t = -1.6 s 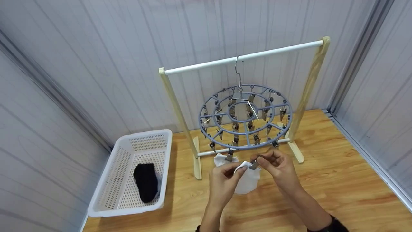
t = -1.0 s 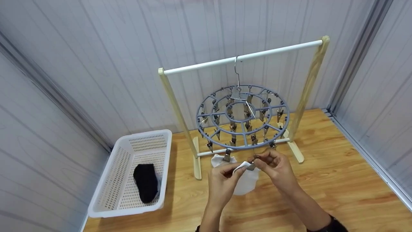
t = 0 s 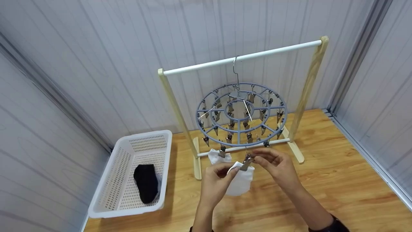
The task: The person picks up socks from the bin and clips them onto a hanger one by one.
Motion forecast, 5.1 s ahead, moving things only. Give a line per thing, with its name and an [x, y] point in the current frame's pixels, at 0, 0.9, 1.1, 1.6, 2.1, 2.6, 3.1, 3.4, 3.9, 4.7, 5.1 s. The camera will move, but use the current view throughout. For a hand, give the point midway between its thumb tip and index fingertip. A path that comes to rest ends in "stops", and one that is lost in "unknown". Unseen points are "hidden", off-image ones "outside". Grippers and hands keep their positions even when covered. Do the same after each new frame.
white sock: [240, 180] [228, 180] [227, 179] [226, 179] [227, 180] [227, 180] [229, 175] [229, 169] stops
left hand: [237, 166] [225, 165] [224, 165] [224, 165] [224, 166] [224, 166] [223, 166] [221, 165] [218, 166] [202, 162] [185, 163]
right hand: [252, 154] [261, 150] [262, 149] [259, 148] [252, 151] stops

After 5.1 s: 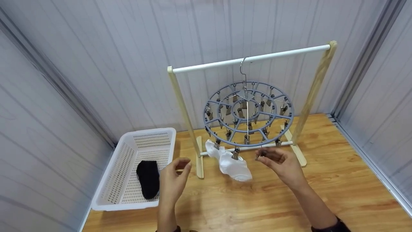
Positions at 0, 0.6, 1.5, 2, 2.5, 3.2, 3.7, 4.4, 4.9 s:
left hand: [188, 160] [167, 156] [150, 155] [141, 157] [142, 162] [137, 166] [136, 164] [139, 164] [140, 163]

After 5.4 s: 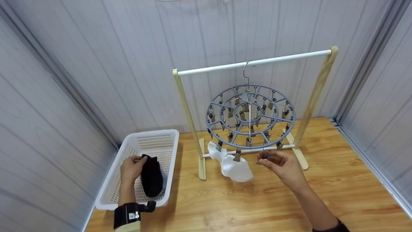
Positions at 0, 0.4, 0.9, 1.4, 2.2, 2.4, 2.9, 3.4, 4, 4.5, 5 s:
black sock: [152, 176] [154, 175] [161, 173] [166, 169] [207, 178] [214, 177] [232, 179] [238, 181] [240, 179] [244, 180] [247, 181]
left hand: [142, 157] [143, 155] [151, 156] [159, 158] [196, 158] [209, 159] [227, 162] [234, 164] [236, 164] [241, 165] [243, 165]

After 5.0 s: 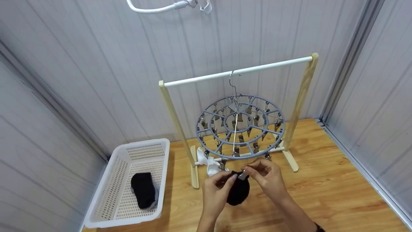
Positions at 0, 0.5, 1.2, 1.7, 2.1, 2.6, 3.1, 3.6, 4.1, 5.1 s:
black sock: [239, 189] [239, 190] [241, 190] [241, 189] [233, 190] [230, 188] [229, 188] [231, 181] [231, 176] [231, 176]
left hand: [234, 173] [234, 173] [234, 173] [233, 172] [229, 173] [225, 172] [225, 173] [222, 174] [220, 178] [174, 163]
right hand: [244, 167] [243, 167] [243, 167] [242, 163] [254, 159] [259, 153] [249, 159] stops

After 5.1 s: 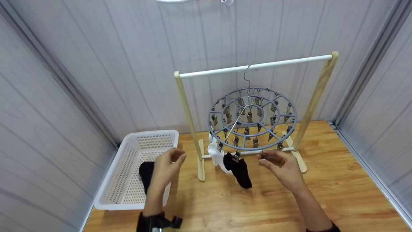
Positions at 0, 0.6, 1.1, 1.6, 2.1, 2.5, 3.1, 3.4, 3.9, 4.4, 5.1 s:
black sock: [145, 175] [145, 175] [145, 175] [152, 177] [153, 176] [153, 176] [153, 175] [153, 171] [165, 164] [182, 168] [219, 181]
left hand: [183, 154] [155, 159] [140, 163] [139, 163] [144, 161] [145, 160] [143, 154] [143, 148] [153, 146] [171, 152] [210, 163]

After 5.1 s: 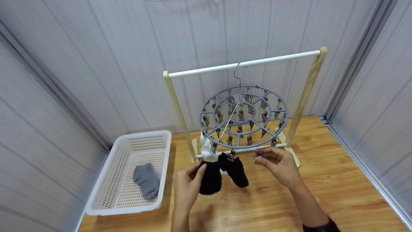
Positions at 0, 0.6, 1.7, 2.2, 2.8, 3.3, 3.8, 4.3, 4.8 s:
black sock: [210, 178] [224, 178] [237, 181] [240, 184] [241, 184] [241, 186] [240, 186] [237, 184] [227, 184]
left hand: [204, 163] [219, 165] [231, 167] [235, 168] [236, 169] [235, 169] [235, 168] [232, 168] [225, 168]
right hand: [255, 155] [254, 156] [248, 161] [249, 161] [248, 163] [247, 164] [246, 165] [245, 160] [264, 150]

